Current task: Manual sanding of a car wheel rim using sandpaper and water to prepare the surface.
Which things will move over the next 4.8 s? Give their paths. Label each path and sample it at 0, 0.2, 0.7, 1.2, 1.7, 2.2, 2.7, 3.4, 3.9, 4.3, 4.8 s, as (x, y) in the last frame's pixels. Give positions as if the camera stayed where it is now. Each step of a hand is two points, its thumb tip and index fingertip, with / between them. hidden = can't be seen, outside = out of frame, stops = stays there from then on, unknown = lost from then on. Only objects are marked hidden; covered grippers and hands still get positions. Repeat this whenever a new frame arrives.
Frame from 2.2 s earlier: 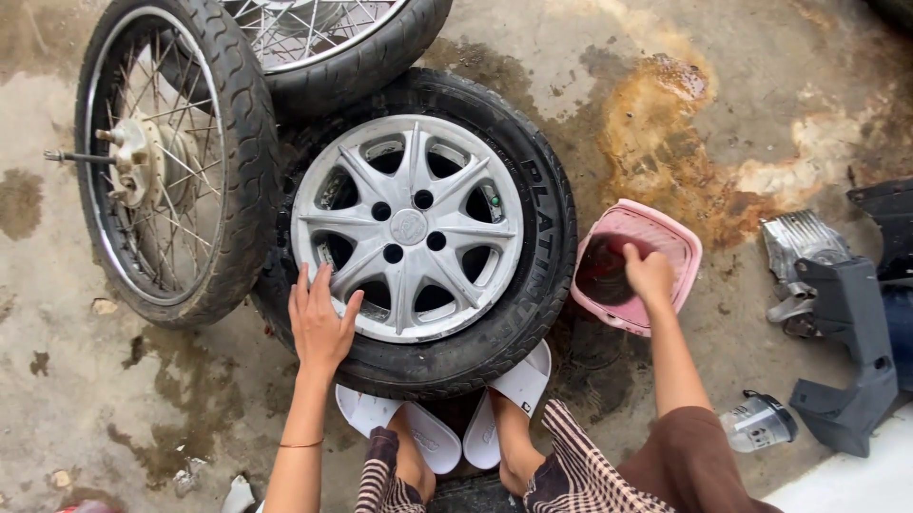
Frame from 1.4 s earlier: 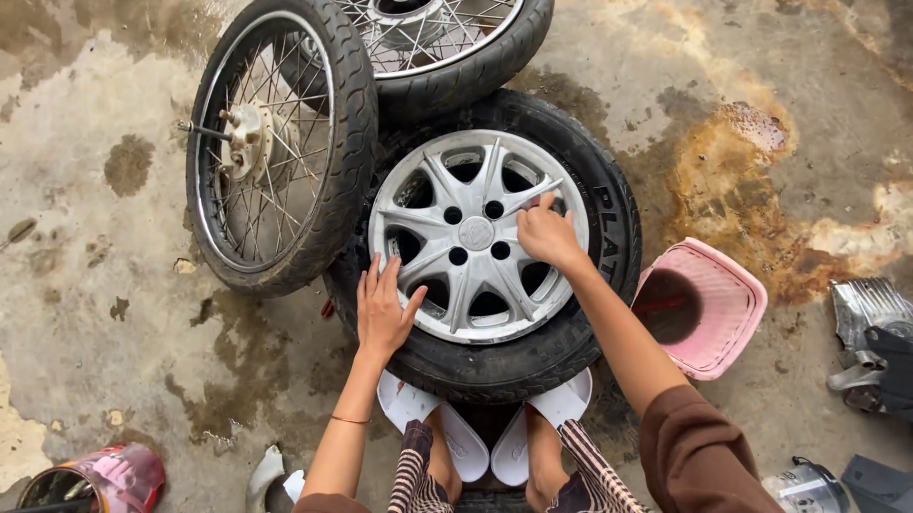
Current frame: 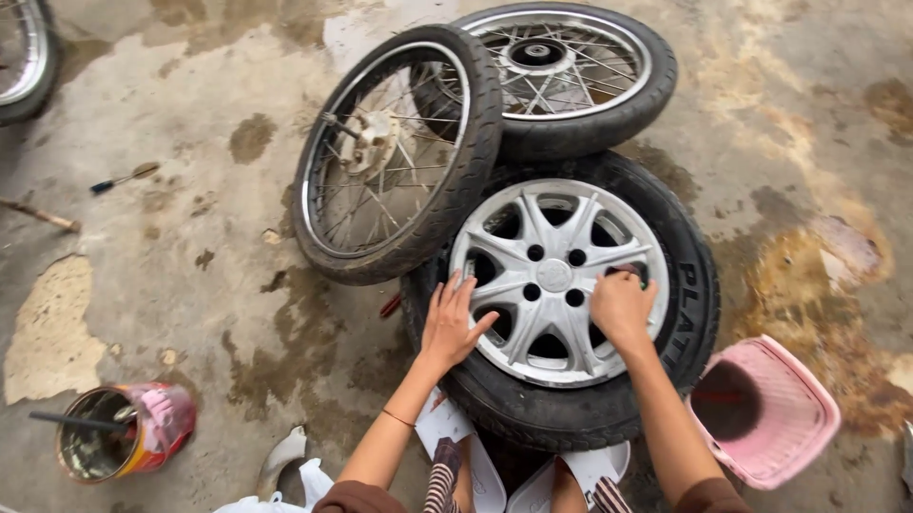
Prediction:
dark red sandpaper piece: (623, 274) (621, 270) (629, 279) (651, 283) (636, 281) (627, 280) (601, 278) (564, 282) (615, 257) (640, 288) (621, 287)
left hand: (498, 315)/(473, 281) (498, 314)/(474, 281) (496, 313)/(477, 281) (496, 313)/(476, 282) (495, 314)/(475, 283) (494, 315)/(474, 284) (568, 315)/(573, 291) (558, 296)/(553, 281) (563, 313)/(549, 285) (555, 324)/(547, 301) (562, 336)/(560, 309)
right hand: (599, 274)/(628, 273) (598, 274)/(607, 290) (629, 288)/(641, 299) (658, 283)/(671, 299) (635, 296)/(651, 303) (626, 290)/(638, 303) (600, 293)/(588, 282) (570, 298)/(597, 271) (622, 264)/(622, 248) (647, 291)/(648, 287) (629, 297)/(634, 295)

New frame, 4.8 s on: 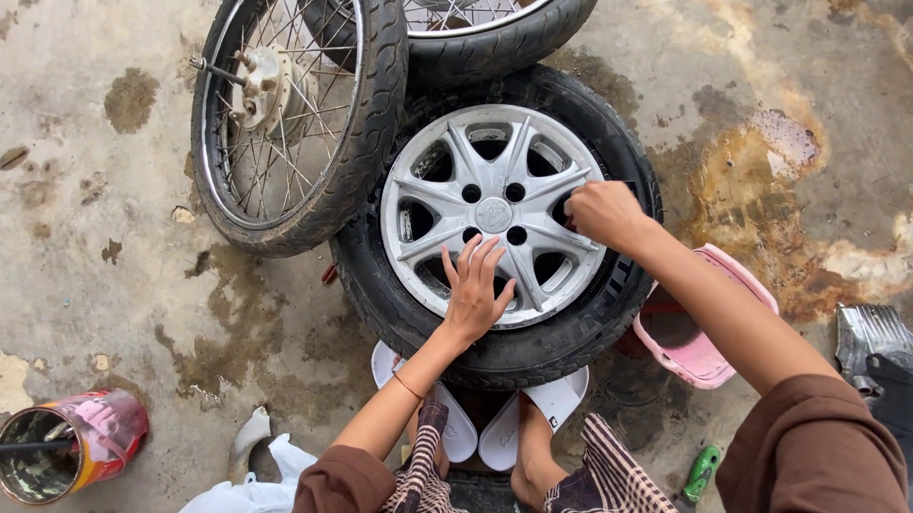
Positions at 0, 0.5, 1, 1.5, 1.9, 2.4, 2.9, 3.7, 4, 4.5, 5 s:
dark red sandpaper piece: (569, 217) (571, 217) (572, 217) (574, 217) (578, 225) (575, 202) (573, 206) (571, 213) (576, 204) (572, 209) (600, 173)
right hand: (578, 226)/(583, 223) (581, 217)/(584, 213) (585, 213)/(584, 214) (582, 220)/(582, 216) (581, 218)/(581, 221) (583, 199)/(582, 198) (569, 209)/(571, 212) (572, 211)/(573, 211) (575, 202)/(576, 210) (569, 210)/(570, 217) (620, 173)/(612, 175)

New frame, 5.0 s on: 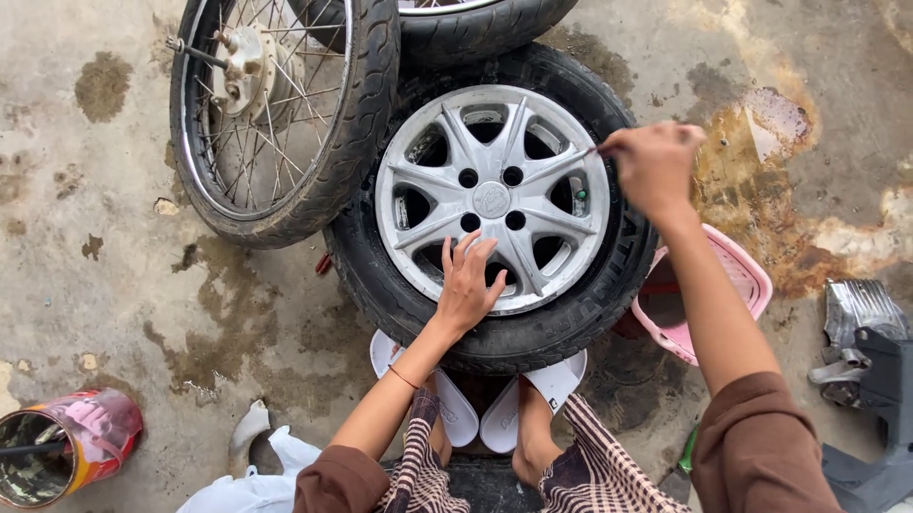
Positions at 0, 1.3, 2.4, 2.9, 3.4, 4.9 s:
dark red sandpaper piece: (601, 150) (719, 253) (582, 180) (614, 150) (591, 168) (504, 248)
right hand: (620, 149)/(613, 151) (710, 259)/(733, 255) (590, 165)/(589, 174) (621, 154)/(619, 145) (589, 176)/(588, 162) (519, 236)/(512, 233)

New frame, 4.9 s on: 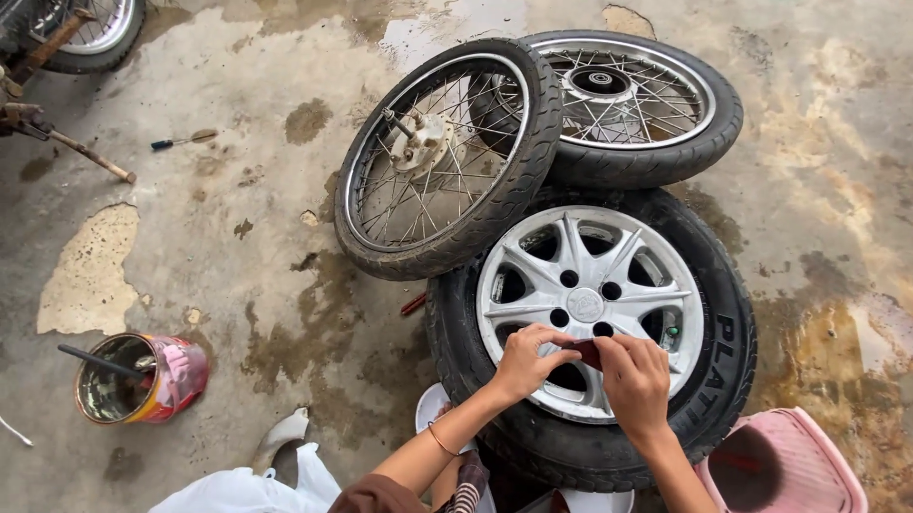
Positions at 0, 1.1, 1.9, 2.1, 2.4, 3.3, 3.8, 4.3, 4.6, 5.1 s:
dark red sandpaper piece: (585, 352) (607, 342) (686, 288) (680, 298) (671, 311) (666, 301) (798, 381) (733, 452) (777, 439) (805, 359)
left hand: (577, 354)/(575, 342) (596, 342)/(598, 339) (601, 380)/(580, 314) stops
right hand: (603, 346)/(597, 341) (602, 348)/(603, 331) (664, 313)/(663, 316) (675, 304)/(677, 311) (674, 305)/(679, 313) (677, 303)/(670, 295) (796, 386)/(804, 376) (718, 454)/(734, 452) (756, 443)/(777, 451) (790, 362)/(799, 351)

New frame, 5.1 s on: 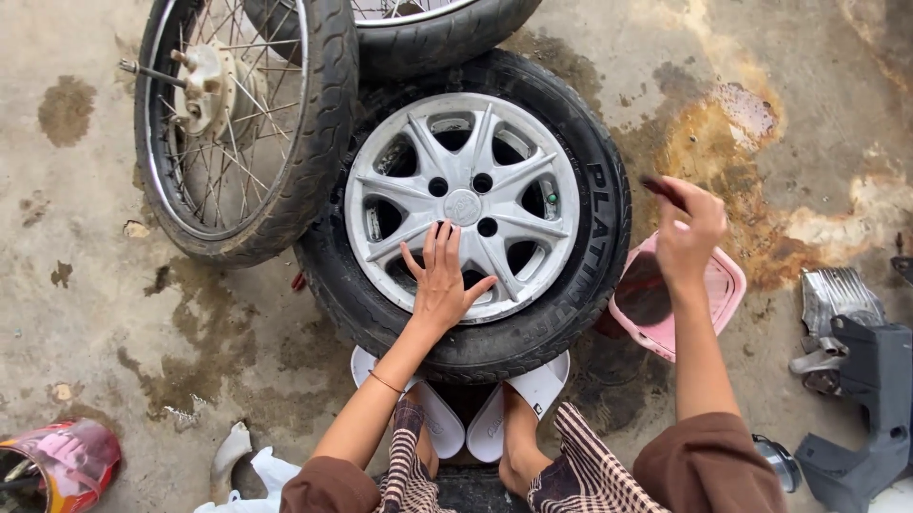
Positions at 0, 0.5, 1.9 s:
dark red sandpaper piece: (662, 190) hidden (465, 262)
left hand: (497, 278)/(458, 228) (497, 278)/(457, 229) (341, 295)/(358, 292)
right hand: (656, 192)/(660, 180) (547, 178)/(551, 187) (646, 270)/(648, 277)

